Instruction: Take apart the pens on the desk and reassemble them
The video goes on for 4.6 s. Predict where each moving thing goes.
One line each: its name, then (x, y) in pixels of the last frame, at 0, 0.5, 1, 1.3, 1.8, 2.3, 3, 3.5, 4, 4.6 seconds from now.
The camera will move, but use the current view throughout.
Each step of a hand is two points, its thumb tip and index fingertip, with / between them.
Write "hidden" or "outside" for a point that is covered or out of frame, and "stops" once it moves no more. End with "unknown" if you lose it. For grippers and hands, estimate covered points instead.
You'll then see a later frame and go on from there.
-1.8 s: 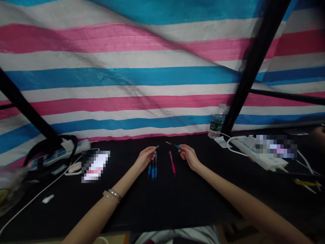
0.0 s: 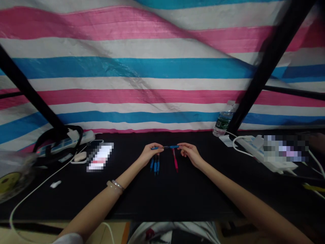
left hand: (164, 150)/(163, 148) (164, 150)/(162, 149) (165, 151)/(163, 149) (166, 152)/(164, 150) (166, 150)/(164, 148) (166, 151)/(164, 149) (165, 151)/(163, 150) (166, 150)/(165, 148) (167, 152)/(165, 149) (161, 141)/(160, 146)
right hand: (180, 147)/(178, 145) (180, 146)/(177, 145) (179, 144)/(181, 153) (180, 143)/(183, 155) (181, 147)/(181, 152) (179, 144)/(185, 158) (179, 145)/(184, 153) (181, 142)/(184, 156) (179, 146)/(182, 153) (179, 145)/(186, 153)

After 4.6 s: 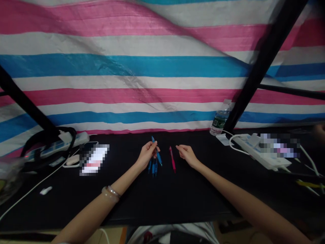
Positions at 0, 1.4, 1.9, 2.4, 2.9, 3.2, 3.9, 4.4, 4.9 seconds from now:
blue retractable pen: (157, 152) (162, 157) (162, 156) (163, 158) (164, 158) (164, 158) (166, 156) (166, 155) (167, 159)
left hand: (158, 142)/(157, 146) (163, 147)/(161, 141) (163, 147)/(161, 141) (163, 147)/(161, 142) (163, 147)/(161, 141) (163, 147)/(161, 141) (167, 150)/(161, 143) (162, 147)/(162, 140) (166, 158)/(172, 156)
right hand: (176, 146)/(184, 153) (175, 147)/(182, 155) (174, 147)/(181, 156) (174, 147)/(180, 155) (175, 148)/(181, 155) (175, 147)/(182, 155) (166, 165)/(171, 166) (168, 165)/(174, 170) (171, 159)/(172, 161)

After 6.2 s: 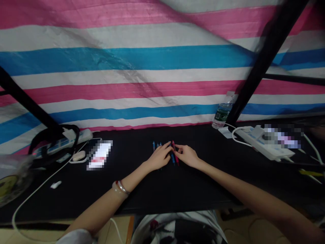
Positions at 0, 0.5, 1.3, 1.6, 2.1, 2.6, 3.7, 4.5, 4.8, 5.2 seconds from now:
blue retractable pen: (160, 159) (160, 159) (160, 159) (160, 159) (164, 155) (167, 145) (171, 144) stops
left hand: (169, 156)/(174, 153) (169, 155)/(174, 148) (166, 150)/(169, 142) (162, 148)/(159, 148) (164, 149)/(160, 153) (165, 146)/(165, 144) (166, 144)/(164, 146) (168, 146)/(168, 145) stops
right hand: (175, 152)/(173, 146) (175, 153)/(173, 145) (174, 152)/(173, 146) (175, 152)/(174, 146) (175, 150)/(173, 145) (178, 143)/(175, 143) (183, 137)/(187, 148) stops

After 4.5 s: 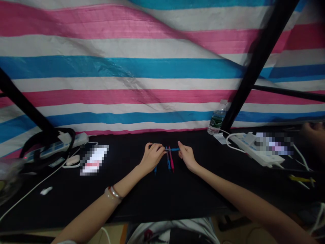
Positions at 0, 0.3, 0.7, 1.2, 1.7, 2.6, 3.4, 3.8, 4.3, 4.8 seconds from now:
blue retractable pen: (166, 150) (166, 150) (166, 150) (166, 151) (166, 150) (166, 151) (156, 145) (152, 146) stops
left hand: (165, 152)/(165, 151) (164, 151)/(164, 151) (165, 152)/(164, 153) (165, 152)/(163, 155) (163, 150)/(161, 153) (164, 151)/(160, 155) (156, 144)/(156, 151) (153, 141)/(154, 147) stops
right hand: (179, 142)/(183, 154) (178, 142)/(182, 155) (179, 142)/(182, 154) (179, 144)/(183, 155) (175, 145)/(175, 149) (173, 153)/(166, 149) (177, 146)/(175, 141) (178, 144)/(178, 138) (177, 144)/(179, 142) (177, 145)/(178, 142)

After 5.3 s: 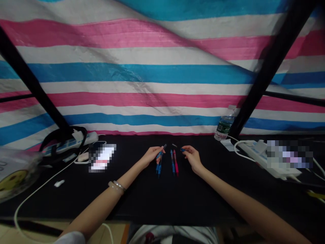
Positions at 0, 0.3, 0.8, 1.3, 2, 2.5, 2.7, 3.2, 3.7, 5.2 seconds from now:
blue retractable pen: (162, 151) (162, 153) (163, 154) (163, 155) (170, 152) (169, 151) (168, 151) (168, 152) (166, 149) (168, 151)
left hand: (163, 146)/(165, 153) (164, 148)/(165, 155) (166, 150)/(163, 157) (167, 152)/(163, 157) stops
right hand: (184, 152)/(183, 149) (184, 152)/(182, 150) (183, 153)/(181, 151) (183, 154)/(180, 151) (180, 154)/(177, 151) (176, 154)/(177, 151) (177, 154)/(177, 151) (177, 152)/(176, 154) (180, 149)/(179, 153) (182, 149)/(184, 154)

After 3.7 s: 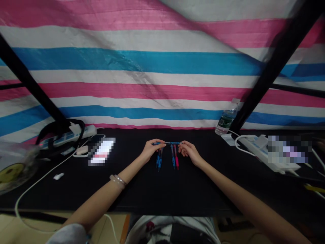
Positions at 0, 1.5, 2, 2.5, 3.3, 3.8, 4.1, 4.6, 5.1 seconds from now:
blue retractable pen: (166, 143) (168, 145) (168, 145) (167, 145) (162, 145) (157, 145) (160, 151) stops
left hand: (166, 145)/(165, 143) (168, 147)/(166, 145) (168, 148)/(166, 146) (167, 147)/(165, 146) (160, 137)/(162, 141) (156, 137)/(151, 133) (160, 137)/(159, 135) (160, 138)/(160, 136) (162, 139)/(161, 136)
right hand: (180, 143)/(179, 147) (183, 143)/(184, 148) (182, 140)/(187, 152) (181, 143)/(182, 148) (178, 143)/(181, 154) stops

